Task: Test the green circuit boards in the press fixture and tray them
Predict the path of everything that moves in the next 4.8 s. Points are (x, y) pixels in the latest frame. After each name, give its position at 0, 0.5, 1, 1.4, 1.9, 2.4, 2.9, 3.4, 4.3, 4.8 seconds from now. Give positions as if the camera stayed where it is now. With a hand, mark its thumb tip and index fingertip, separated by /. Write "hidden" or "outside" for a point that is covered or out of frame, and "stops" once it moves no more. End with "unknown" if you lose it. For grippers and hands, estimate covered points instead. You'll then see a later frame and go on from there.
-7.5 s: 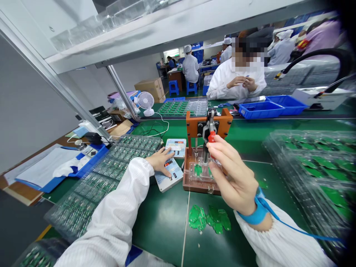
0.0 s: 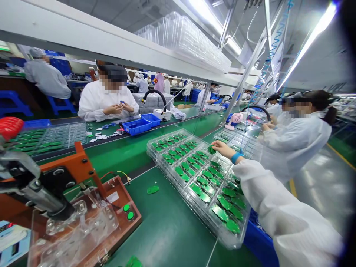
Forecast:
right hand: (208, 146)/(208, 145) (201, 144)/(201, 142) (193, 227)/(185, 225) outside outside (98, 242)/(92, 231) (97, 244)/(90, 234) (97, 159)/(94, 153) unknown

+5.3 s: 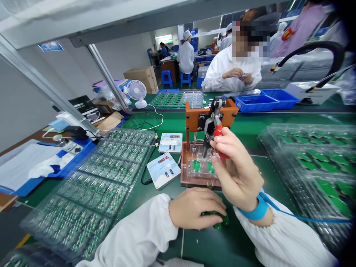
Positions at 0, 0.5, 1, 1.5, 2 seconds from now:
left hand: (224, 222)/(224, 220) (169, 172)/(174, 149) (169, 173)/(175, 148) (165, 175)/(171, 148) (164, 176)/(169, 148)

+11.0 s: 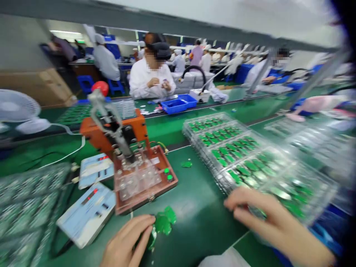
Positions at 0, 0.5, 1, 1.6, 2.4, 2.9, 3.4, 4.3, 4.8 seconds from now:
red-handled press lever: (100, 89) (100, 89) (100, 89) (100, 89) (100, 89) (86, 107) hidden (90, 167) (81, 148)
green circuit board: hidden (139, 240) (134, 240) (123, 195) (117, 202) (110, 202) stops
green circuit board: hidden (170, 219) (169, 218) (149, 180) stops
left hand: (145, 232)/(149, 223) (124, 253)/(149, 241) (139, 247)/(145, 236) (133, 193)/(135, 183) (136, 203)/(136, 192) (163, 222)/(168, 206) (169, 231)/(170, 213) (167, 224)/(168, 211) (155, 224)/(162, 215)
right hand: (232, 205)/(226, 201) (173, 231)/(164, 216) (171, 226)/(164, 215) (148, 185)/(144, 177) (155, 167)/(149, 164) unknown

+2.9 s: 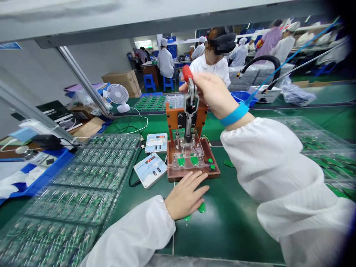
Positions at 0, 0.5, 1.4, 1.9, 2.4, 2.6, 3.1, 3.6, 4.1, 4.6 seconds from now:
red-handled press lever: (190, 90) (196, 113) (189, 126) (202, 109) (188, 81) (188, 82) (188, 81) (188, 82) (196, 111) (195, 71)
left hand: (202, 199)/(208, 188) (207, 207)/(209, 195) (205, 201)/(207, 193) (198, 194)/(205, 191) (188, 179)/(185, 161) (187, 177)/(185, 162) (192, 179)/(189, 163) (215, 206)/(213, 181) (214, 208)/(213, 185) (208, 186)/(198, 164)

